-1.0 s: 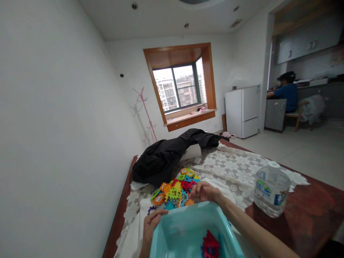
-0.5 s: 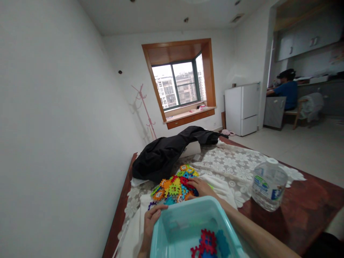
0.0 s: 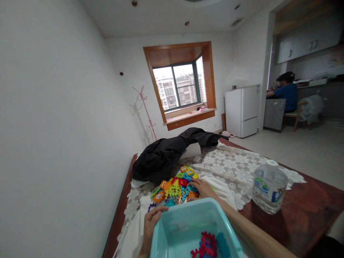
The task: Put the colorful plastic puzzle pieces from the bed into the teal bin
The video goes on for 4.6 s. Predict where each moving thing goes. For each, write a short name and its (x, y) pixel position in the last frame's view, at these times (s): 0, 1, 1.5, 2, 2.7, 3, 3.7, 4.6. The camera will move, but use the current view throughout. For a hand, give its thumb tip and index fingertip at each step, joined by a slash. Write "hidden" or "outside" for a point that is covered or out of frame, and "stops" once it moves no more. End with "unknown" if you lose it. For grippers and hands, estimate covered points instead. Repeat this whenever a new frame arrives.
teal plastic bin: (193, 231) (192, 230) (193, 236) (193, 236) (192, 230) (192, 230) (192, 231) (194, 242)
right hand: (190, 198)/(189, 185) (194, 188)/(189, 186) (193, 189)/(191, 186) (195, 184)/(192, 184) (193, 190)/(191, 184) (194, 189)/(192, 185) (194, 190)/(189, 179) (193, 192)/(192, 182)

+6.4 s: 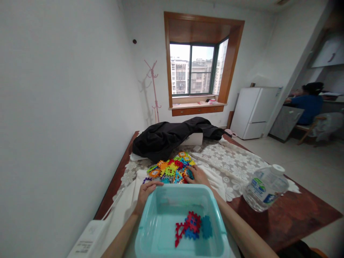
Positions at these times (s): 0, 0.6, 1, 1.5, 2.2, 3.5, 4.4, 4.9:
teal plastic bin: (182, 221) (182, 222) (179, 209) (179, 212) (179, 216) stops
bunch of teal, orange and red puzzle pieces: (190, 173) (201, 171) (199, 179) (188, 220) stops
right hand: (186, 176)/(186, 167) (200, 162)/(198, 158) (198, 185)/(190, 177) (215, 180)/(190, 178) (184, 178)/(185, 167) unknown

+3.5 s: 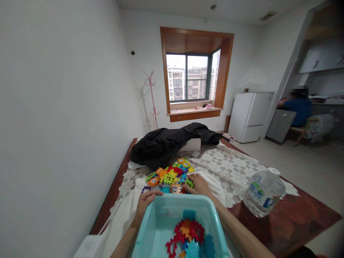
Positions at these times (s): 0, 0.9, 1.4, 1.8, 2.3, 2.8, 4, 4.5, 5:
teal plastic bin: (180, 228) (180, 228) (180, 228) (180, 228) (181, 228) (183, 233) (174, 245) (178, 238) (190, 237)
bunch of green and blue puzzle pieces: hidden (189, 183) (191, 182) (192, 180) (199, 177) hidden (174, 246) stops
left hand: (157, 195)/(161, 195) (156, 195)/(161, 195) (157, 195)/(161, 195) (156, 195)/(161, 195) (156, 195)/(162, 195) (156, 195)/(161, 196) (153, 203)/(156, 198) (155, 201)/(158, 199) (160, 200)/(162, 198)

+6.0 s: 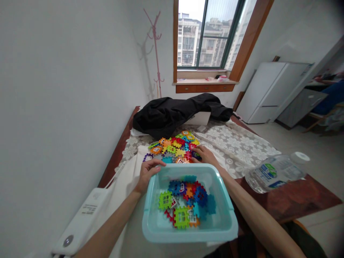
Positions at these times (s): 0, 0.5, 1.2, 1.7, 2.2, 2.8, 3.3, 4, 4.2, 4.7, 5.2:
bunch of purple, green and yellow puzzle pieces: (196, 155) (196, 154) (207, 148) (203, 156) (201, 159) (200, 158) (212, 153) (178, 202) stops
right hand: (192, 157)/(191, 150) (193, 157)/(191, 148) (204, 146)/(201, 142) (199, 158)/(197, 154) (197, 164)/(195, 158) (195, 162)/(195, 157) (210, 152)/(203, 150) (190, 146)/(189, 138) (182, 158)/(183, 146) (187, 151)/(185, 146) (188, 150)/(188, 149)

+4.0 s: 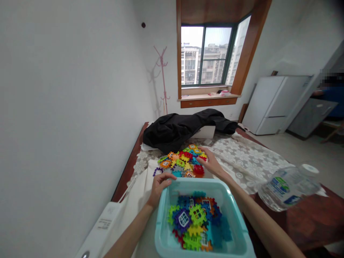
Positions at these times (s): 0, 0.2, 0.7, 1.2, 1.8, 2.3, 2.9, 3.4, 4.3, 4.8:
right hand: (199, 159)/(197, 151) (192, 172)/(192, 160) (196, 165)/(194, 160) (197, 164)/(197, 162) (190, 177)/(187, 164) (190, 178)/(187, 166) (192, 170)/(191, 166) (197, 164)/(196, 159) (199, 173)/(192, 166) (191, 176)/(192, 171)

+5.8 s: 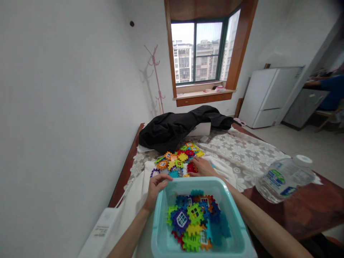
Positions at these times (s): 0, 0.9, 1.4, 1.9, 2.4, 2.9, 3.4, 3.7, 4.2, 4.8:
teal plastic bin: (199, 217) (208, 234) (187, 231) (195, 225) (185, 233) (202, 229) (203, 233) (203, 235) (204, 232) (204, 231)
bunch of red, yellow and blue puzzle pieces: (192, 168) (199, 158) (201, 179) (203, 214) (189, 231) stops
bunch of orange and red puzzle pieces: hidden hidden (173, 197) (173, 197) (173, 197) (174, 203) (180, 191) (185, 185) (189, 180) (196, 183)
left hand: (168, 183)/(171, 181) (174, 210)/(191, 201) (176, 220)/(198, 208) (173, 225)/(198, 213) (172, 235)/(199, 221) (174, 242)/(202, 229) (174, 242)/(204, 223) (176, 242)/(203, 222) (175, 241)/(203, 219) (175, 242)/(203, 219)
right hand: (189, 173)/(189, 163) (194, 160)/(195, 155) outside outside unknown

